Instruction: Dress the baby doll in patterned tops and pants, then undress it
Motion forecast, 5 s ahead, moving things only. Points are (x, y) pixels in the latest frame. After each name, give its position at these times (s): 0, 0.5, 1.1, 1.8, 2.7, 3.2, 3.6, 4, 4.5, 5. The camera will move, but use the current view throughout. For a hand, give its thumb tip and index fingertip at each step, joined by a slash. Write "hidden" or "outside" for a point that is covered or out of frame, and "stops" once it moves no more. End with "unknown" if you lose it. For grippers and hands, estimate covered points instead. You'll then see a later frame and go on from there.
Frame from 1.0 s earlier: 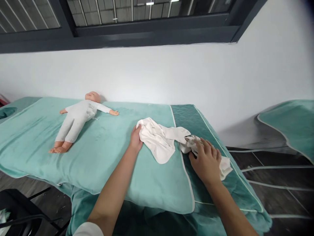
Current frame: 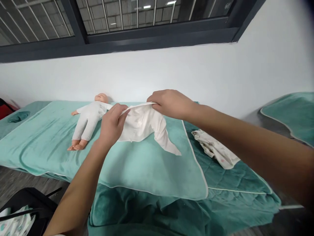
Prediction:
white patterned baby top: (141, 123) (147, 137) (147, 127) (149, 139) (148, 127) (147, 129) (146, 126) (147, 127) (148, 127) (150, 129)
left hand: (127, 111)/(129, 112) (135, 119)/(139, 115) (121, 115)/(123, 112) (133, 124)/(132, 121) (141, 118)/(137, 112) (141, 118)/(136, 114) (140, 125)/(135, 120) (138, 134)/(136, 128) (121, 124)/(117, 119) (115, 119)/(111, 118)
right hand: (155, 105)/(152, 107) (152, 114)/(147, 115) (182, 110)/(171, 110) (164, 124)/(161, 119) (152, 118)/(156, 110) (151, 118)/(156, 114) (149, 127)/(154, 120) (150, 137)/(154, 129) (150, 151)/(151, 141) (182, 119)/(181, 117)

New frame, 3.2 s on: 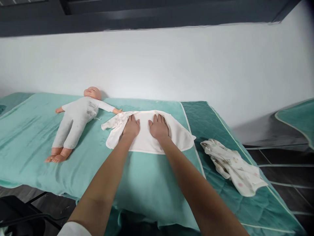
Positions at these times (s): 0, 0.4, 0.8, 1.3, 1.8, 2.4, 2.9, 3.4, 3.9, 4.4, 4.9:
left hand: (138, 120)/(132, 114) (137, 130)/(131, 123) (134, 143)/(132, 134) (114, 128)/(109, 120) (106, 121)/(103, 119) (104, 120)/(105, 122) (100, 123)/(99, 119) (108, 124)/(111, 122) (109, 124)/(111, 121) (120, 127)/(121, 125) (114, 122)/(115, 121)
right hand: (150, 121)/(156, 115) (148, 132)/(154, 123) (148, 146)/(153, 135) (148, 165)/(149, 151) (188, 123)/(187, 121) (176, 135)/(181, 135) (196, 122)/(198, 122) (192, 128)/(196, 130) (191, 125)/(192, 122) (132, 121)/(135, 118) (125, 122)/(123, 118)

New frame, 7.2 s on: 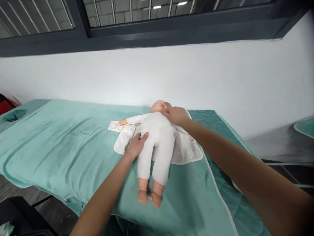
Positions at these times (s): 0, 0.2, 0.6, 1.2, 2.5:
white patterned baby top: (178, 146) (127, 138) (135, 144) stops
left hand: (148, 133)/(148, 135) (140, 133)/(141, 134) (133, 130)/(133, 127) (124, 122)/(123, 125) (135, 122)/(134, 124)
right hand: (161, 111)/(165, 106) (147, 111)/(148, 107) (132, 122)/(133, 119) (132, 126)/(136, 124) (175, 125)/(178, 124)

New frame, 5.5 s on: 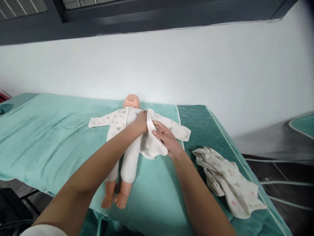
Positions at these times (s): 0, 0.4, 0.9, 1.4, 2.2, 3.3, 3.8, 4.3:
white patterned baby top: (146, 131) (127, 133) (130, 136) (128, 135) (124, 128) (127, 130) (125, 128) (147, 136)
left hand: (152, 124)/(152, 124) (146, 119)/(145, 113) (137, 110)/(141, 108) (135, 113)/(138, 110) (109, 144)/(111, 136) (107, 145)/(109, 139) (109, 139)/(112, 140) unknown
right hand: (151, 130)/(147, 121) (137, 141)/(134, 127) (140, 136)/(138, 129) (130, 149)/(130, 128) (140, 141)/(144, 148) (150, 149)/(147, 141) (143, 145)/(142, 146) (163, 144)/(163, 150)

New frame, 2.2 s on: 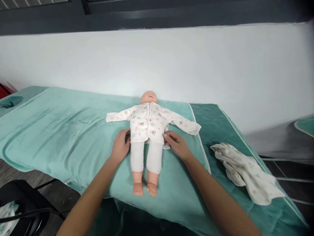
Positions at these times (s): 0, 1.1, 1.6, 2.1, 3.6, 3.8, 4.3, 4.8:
white patterned baby top: (149, 122) (150, 124) (151, 121) (174, 130) hidden hidden hidden hidden
white patterned baby pants: (245, 172) (245, 172) (245, 172) (245, 172) (164, 173) (159, 171) (118, 190) (129, 182)
right hand: (164, 134)/(166, 142) (170, 143)/(169, 135) (167, 139)/(166, 140) (188, 137)/(187, 144) (217, 145)/(210, 162) unknown

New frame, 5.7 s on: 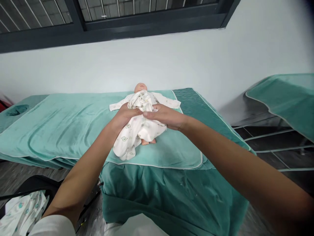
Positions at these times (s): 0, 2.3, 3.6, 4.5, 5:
white patterned baby pants: (139, 127) (150, 143) (148, 129) (151, 119) (148, 120)
right hand: (141, 113)/(140, 119) (153, 139)/(150, 137) (160, 116)/(158, 119) (160, 107)/(159, 109) (144, 112)/(145, 115)

